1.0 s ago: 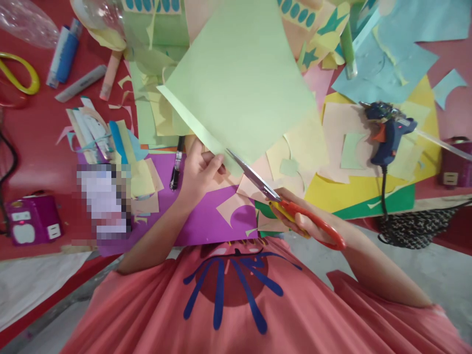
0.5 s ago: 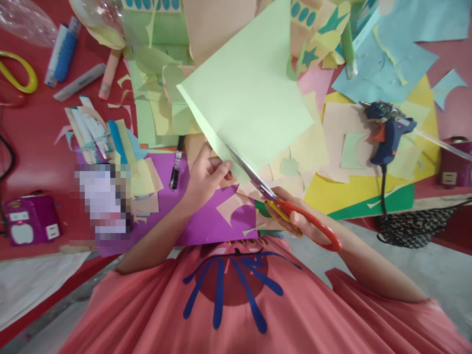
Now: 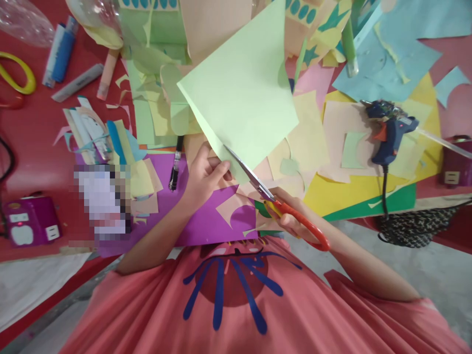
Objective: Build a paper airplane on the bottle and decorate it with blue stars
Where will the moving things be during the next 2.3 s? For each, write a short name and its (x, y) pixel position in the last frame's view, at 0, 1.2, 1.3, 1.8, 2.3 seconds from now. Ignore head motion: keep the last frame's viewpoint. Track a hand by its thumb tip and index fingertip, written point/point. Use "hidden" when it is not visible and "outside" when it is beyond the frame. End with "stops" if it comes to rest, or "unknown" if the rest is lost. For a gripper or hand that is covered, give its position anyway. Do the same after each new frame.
light green paper sheet: (243, 93) (249, 110) stops

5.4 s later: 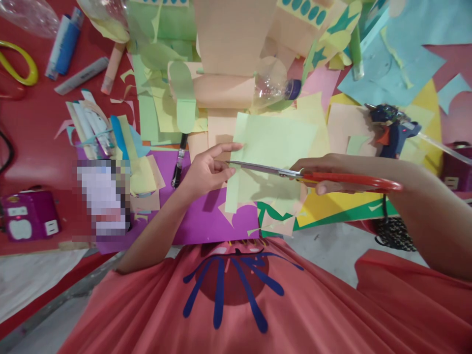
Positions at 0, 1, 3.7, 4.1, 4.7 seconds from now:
scissors with red and yellow handles: (302, 176) (321, 156) stops
narrow green paper strip: (232, 189) (214, 178) stops
dark blue hot glue gun: (395, 132) (395, 132) (460, 155) (402, 141) (285, 147)
bottle airplane with plain peach wings: (227, 91) (227, 91) (232, 105) (234, 105) (237, 107)
left hand: (236, 175)/(243, 149) (166, 113)/(158, 99) (202, 133)/(179, 97) (207, 138)/(182, 100) (208, 141)/(185, 106)
right hand: (305, 190)/(296, 185) (293, 113)/(310, 71) (463, 144)/(434, 141) (380, 154)/(375, 158) (264, 159)/(262, 169)

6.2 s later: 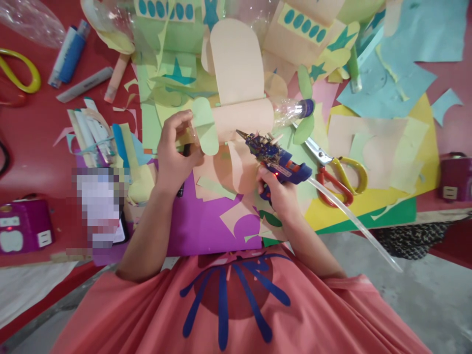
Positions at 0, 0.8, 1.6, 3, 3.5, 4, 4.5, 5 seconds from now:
narrow green paper strip: (216, 188) (216, 188) (216, 188) (216, 188) (216, 188) (216, 188) (216, 192) (266, 125)
dark blue hot glue gun: (279, 162) (298, 157) (304, 156) (309, 154) (344, 147) (376, 141) stops
bottle airplane with plain peach wings: (243, 118) (242, 117) (244, 117) (242, 116) (236, 115) (232, 109) stops
left hand: (208, 147)/(190, 115) (205, 144)/(189, 115) (211, 151)/(191, 122) (207, 148)/(187, 120) (204, 142)/(181, 106) (197, 135)/(177, 102) (198, 136)/(179, 101) (197, 137)/(173, 105)
right hand: (257, 168)/(263, 182) (277, 162)/(279, 176) (277, 160)/(279, 178) (282, 157)/(284, 174) unknown

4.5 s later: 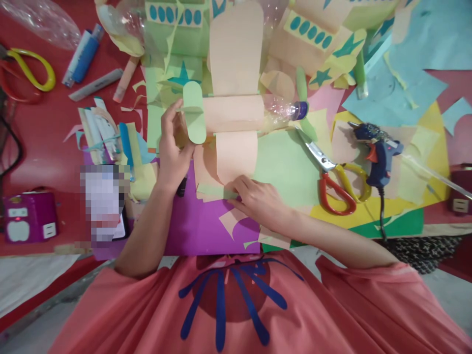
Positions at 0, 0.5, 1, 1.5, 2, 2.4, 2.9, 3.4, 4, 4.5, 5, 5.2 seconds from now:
narrow green paper strip: (217, 193) (267, 128) (261, 95) (236, 119) stops
left hand: (201, 137)/(183, 103) (200, 138)/(177, 106) (204, 153)/(214, 139) (209, 152)/(214, 125) (219, 162)/(219, 124) (219, 162)/(217, 125) (218, 160)/(216, 124) (226, 154)/(223, 123) (227, 151)/(221, 121) (229, 152)/(225, 123) stops
right hand: (231, 199)/(233, 192) (280, 139)/(289, 141) (275, 112)/(278, 98) (256, 120)/(255, 118) (248, 123)/(250, 120) (257, 123)/(255, 118) (262, 110)/(275, 108) (250, 122)/(272, 107) (265, 98)/(276, 101) (244, 119)/(263, 108) (237, 117)/(260, 107) (243, 119)/(263, 108)

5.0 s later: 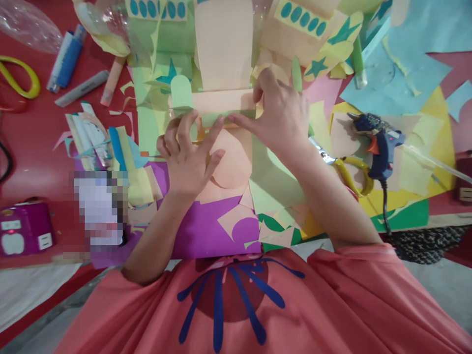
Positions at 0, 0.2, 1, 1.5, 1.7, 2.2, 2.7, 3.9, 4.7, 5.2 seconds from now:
bottle airplane with plain peach wings: (225, 106) (225, 106) (224, 106) (225, 108) (225, 107) (226, 108) (228, 108) (234, 101) stops
blue felt-tip pen: (117, 148) (117, 148) (117, 148) (117, 148) (117, 148) (117, 148) (117, 148) (181, 142) (274, 153) (282, 140)
left hand: (229, 153)/(219, 121) (227, 151)/(216, 121) (225, 154)/(218, 123) (226, 155)/(217, 122) (224, 154)/(216, 123) (226, 150)/(219, 125) (185, 145)/(194, 133) (182, 147)/(186, 139) (167, 143)/(179, 146) (246, 191)/(251, 174)
right hand: (230, 115)/(254, 104) (237, 117)/(256, 104) (236, 118)/(263, 104) (231, 116)/(257, 106) (242, 118)/(261, 105) (230, 121)/(250, 98) (260, 126)/(260, 101) (240, 178)/(238, 163) (286, 139)/(255, 154) (283, 127)/(270, 142)

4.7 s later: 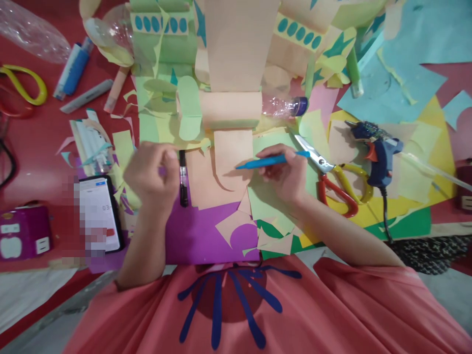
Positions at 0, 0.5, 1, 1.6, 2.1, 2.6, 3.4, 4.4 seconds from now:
bottle airplane with plain peach wings: (231, 110) (231, 110) (234, 124) stops
blue felt-tip pen: (271, 160) (279, 148) (272, 155) (302, 144) (259, 159) (251, 161) (254, 159) (284, 146)
left hand: (166, 150)/(178, 153) (245, 197)/(250, 180) (255, 203)/(255, 185) (251, 205)/(253, 193) (252, 205)/(251, 194) (256, 207)/(252, 194) (258, 213)/(252, 195) (255, 212)/(252, 195)
right hand: (283, 147)/(254, 161) (281, 135)/(268, 148) (254, 152)/(251, 155) (280, 135)/(281, 142) (238, 163)/(241, 162) (232, 165)/(233, 166) (239, 163)/(242, 167) (261, 153)/(267, 156)

